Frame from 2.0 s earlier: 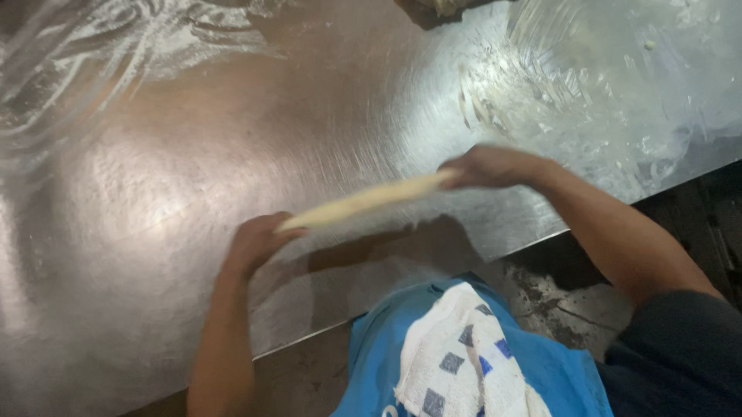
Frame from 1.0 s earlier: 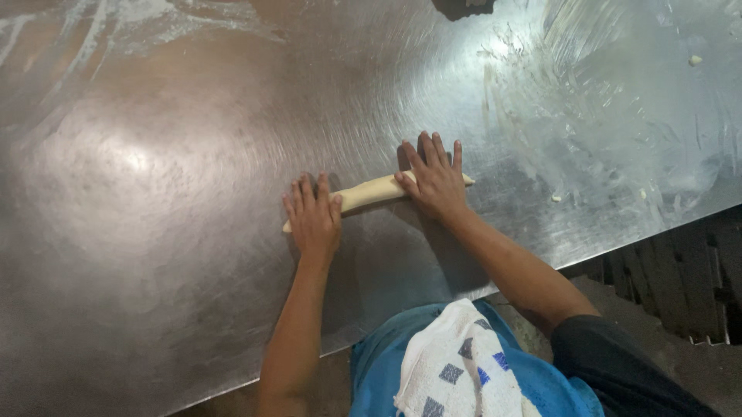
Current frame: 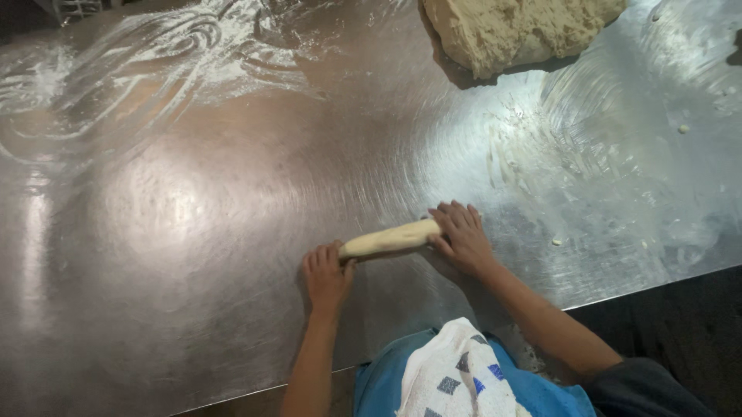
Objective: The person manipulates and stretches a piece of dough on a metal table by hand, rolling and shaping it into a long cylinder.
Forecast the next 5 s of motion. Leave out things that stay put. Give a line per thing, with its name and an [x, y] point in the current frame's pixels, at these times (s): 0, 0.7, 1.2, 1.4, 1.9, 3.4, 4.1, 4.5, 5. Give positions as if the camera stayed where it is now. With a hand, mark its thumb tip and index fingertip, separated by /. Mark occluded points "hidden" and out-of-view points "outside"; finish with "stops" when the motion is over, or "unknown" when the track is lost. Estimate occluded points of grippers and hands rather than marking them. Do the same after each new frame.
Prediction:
long dough roll: [391, 240] [409, 230] [404, 254] [397, 252] [383, 198] [384, 256] [383, 254] [386, 252] [383, 259]
left hand: [357, 257]/[340, 236] [294, 269]/[296, 252] [338, 283]/[327, 261] [384, 279]/[367, 246] [340, 167]/[311, 153] [361, 270]/[323, 239] [352, 272]/[338, 246] [338, 274]/[327, 255] [360, 270]/[324, 245]
right hand: [431, 234]/[433, 213] [526, 198]/[521, 195] [479, 225]/[483, 201] [423, 260]/[433, 220] [421, 156]/[435, 136] [419, 252]/[427, 219] [426, 255]/[428, 223] [445, 246]/[435, 227] [414, 260]/[426, 221]

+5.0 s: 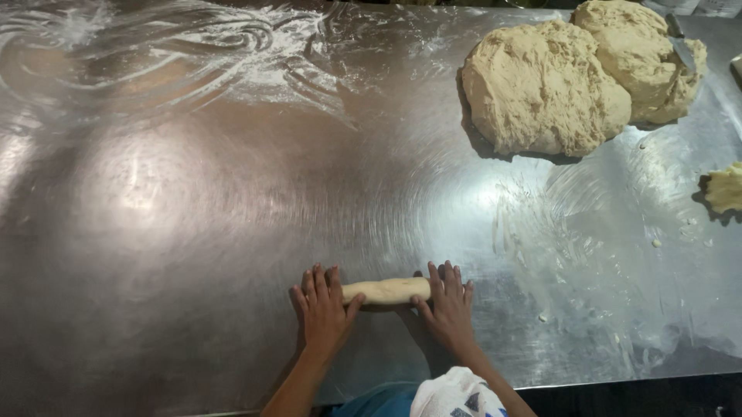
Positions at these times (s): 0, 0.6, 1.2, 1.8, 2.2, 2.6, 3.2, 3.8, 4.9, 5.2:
long dough roll: [386, 292] [387, 257] [396, 299] [395, 266] [395, 299] [397, 292] [395, 257] [399, 286] [400, 274] [403, 268]
left hand: [362, 298]/[333, 267] [352, 231]/[328, 210] [369, 304]/[350, 278] [369, 256]/[356, 234] [373, 330]/[354, 298] [384, 300]/[363, 270] [378, 251]/[364, 233] [387, 307]/[366, 273] [393, 300]/[370, 268] [394, 277]/[372, 251]
right hand: [414, 299]/[431, 264] [425, 227]/[430, 210] [421, 309]/[439, 276] [419, 233]/[431, 213] [430, 306]/[438, 280] [423, 283]/[437, 256] [418, 229]/[425, 213] [415, 291]/[434, 261] [415, 293]/[439, 257] [410, 279]/[432, 244]

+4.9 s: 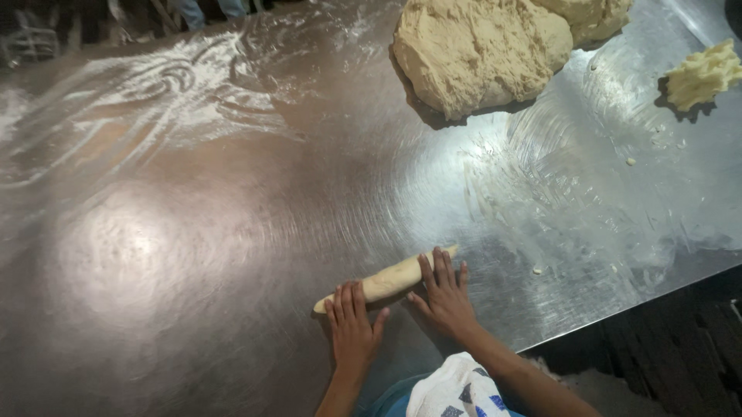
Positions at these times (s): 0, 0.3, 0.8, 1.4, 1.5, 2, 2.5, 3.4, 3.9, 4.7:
long dough roll: [388, 281] [390, 274] [382, 254] [395, 287] [393, 284] [393, 260] [399, 290] [355, 303] [374, 353] [371, 321]
left hand: [387, 310]/[357, 283] [383, 287]/[355, 265] [369, 248]/[346, 231] [395, 314]/[362, 280] [392, 304]/[356, 270] [387, 275]/[355, 253] [376, 321]/[361, 309] [299, 378]/[280, 364] [318, 387]/[311, 378] [305, 371]/[296, 361]
right hand: [409, 295]/[424, 254] [400, 282]/[414, 242] [392, 236]/[404, 210] [413, 293]/[425, 255] [409, 284]/[420, 250] [408, 254]/[410, 227] [415, 279]/[413, 261] [416, 287]/[423, 273] [430, 314]/[430, 300] [446, 289]/[451, 281]

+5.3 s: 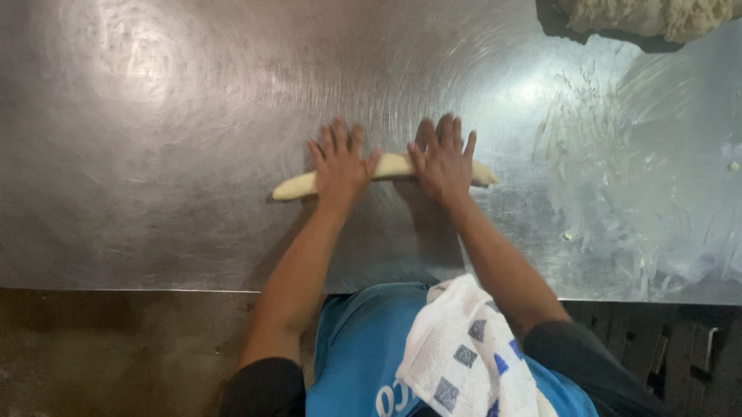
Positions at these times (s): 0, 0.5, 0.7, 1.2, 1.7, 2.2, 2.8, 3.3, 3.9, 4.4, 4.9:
long dough roll: [388, 166] [387, 192] [381, 200] [382, 183] [379, 169] [386, 142] [378, 205] [399, 158] [395, 172] [408, 196] [401, 156]
left hand: [379, 150]/[355, 121] [366, 212]/[352, 182] [327, 221]/[315, 198] [334, 209]/[315, 180] [318, 146]/[287, 117] [315, 125]/[284, 93] [317, 214]/[294, 185] [338, 159]/[315, 135] [347, 161]/[318, 134] [369, 231]/[338, 196] [358, 146]/[331, 120]
right hand: [410, 146]/[428, 119] [424, 189]/[433, 160] [450, 212]/[446, 181] [447, 201]/[443, 166] [434, 133]/[452, 105] [445, 100]/[459, 73] [420, 170]/[433, 148] [456, 138]/[460, 122] [448, 154]/[463, 125] [453, 206]/[473, 171] [450, 143]/[451, 129]

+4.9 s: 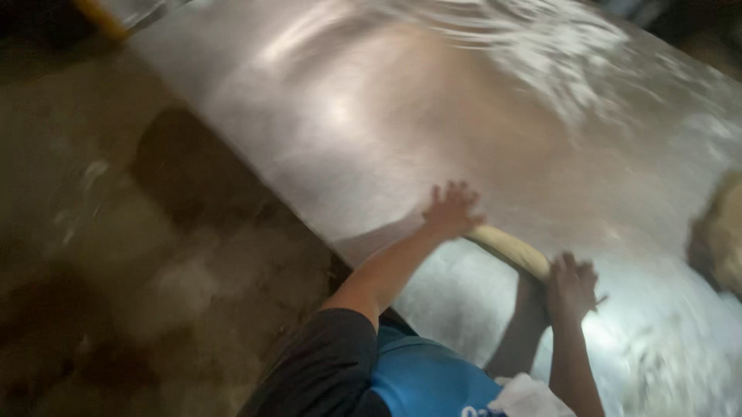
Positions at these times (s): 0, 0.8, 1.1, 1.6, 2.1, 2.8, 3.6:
long dough roll: [509, 248] [522, 282] [513, 285] [479, 294] [573, 282] [499, 281] [507, 286]
left hand: [485, 218]/[477, 190] [419, 245]/[415, 232] [428, 240]/[427, 225] [428, 279]/[427, 257] [454, 226]/[450, 215] [442, 238]/[435, 232] [516, 292]/[509, 283]
right hand: [557, 265]/[563, 257] [560, 323]/[567, 319] [555, 322]/[562, 317] [522, 340]/[537, 328] [689, 383]/[675, 366] [575, 334]/[578, 333] [501, 319]/[526, 303]

